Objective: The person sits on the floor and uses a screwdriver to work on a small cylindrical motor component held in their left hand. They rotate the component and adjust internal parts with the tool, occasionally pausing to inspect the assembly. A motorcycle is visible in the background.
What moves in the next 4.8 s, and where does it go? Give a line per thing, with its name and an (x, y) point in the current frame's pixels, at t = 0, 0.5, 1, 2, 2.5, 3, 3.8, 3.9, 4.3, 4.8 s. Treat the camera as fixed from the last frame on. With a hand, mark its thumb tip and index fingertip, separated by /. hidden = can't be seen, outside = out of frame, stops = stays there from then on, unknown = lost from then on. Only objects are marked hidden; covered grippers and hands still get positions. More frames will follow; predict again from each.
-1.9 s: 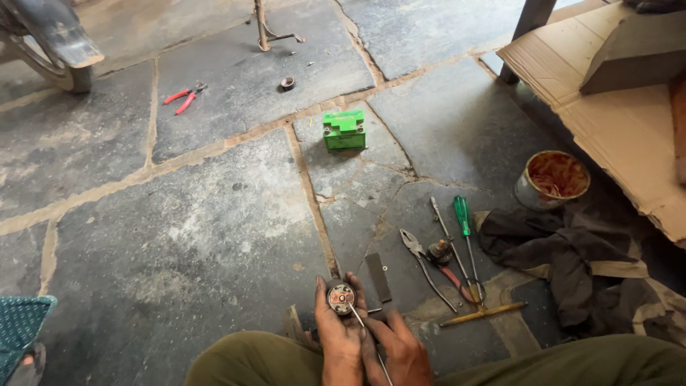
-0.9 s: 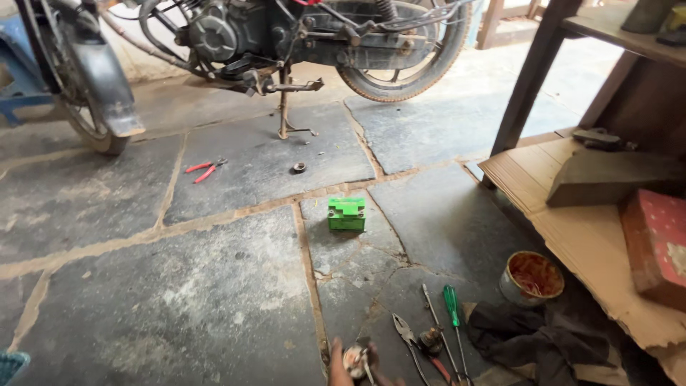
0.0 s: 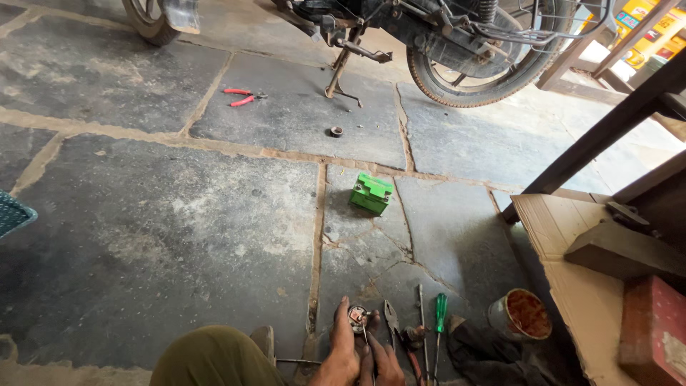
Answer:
thin metal screwdriver rod: (369, 355) (373, 362) (376, 385) outside outside outside outside outside outside outside
left hand: (344, 300)/(362, 313) (347, 309)/(365, 322) (347, 307)/(367, 318) (348, 307)/(371, 318) (345, 307)/(368, 318) (342, 305)/(365, 316) (343, 308)/(372, 321) (343, 308)/(373, 323) stops
right hand: (371, 350)/(370, 334) (373, 348)/(373, 333) (375, 359)/(377, 340) (378, 359)/(380, 341) (378, 359)/(381, 341) (378, 362)/(380, 346) (384, 354)/(383, 343) stops

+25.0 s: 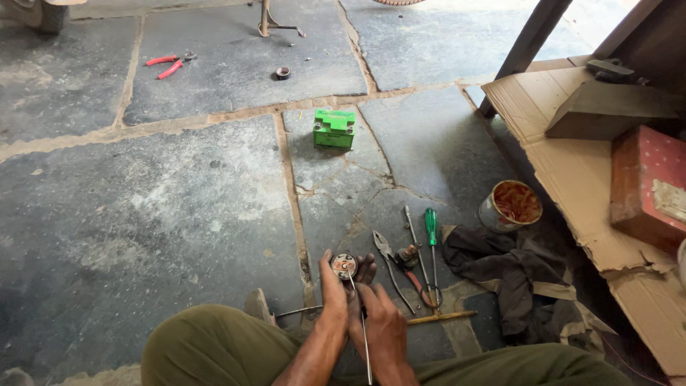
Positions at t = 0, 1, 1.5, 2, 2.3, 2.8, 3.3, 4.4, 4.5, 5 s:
left hand: (328, 252)/(358, 260) (329, 253)/(359, 264) (330, 253)/(357, 262) (324, 240)/(342, 251) (327, 246)/(343, 255) (332, 249)/(343, 260) stops
right hand: (355, 297)/(357, 284) (356, 296)/(358, 285) (364, 292)/(366, 281) (355, 298)/(358, 286) (353, 298)/(358, 296) stops

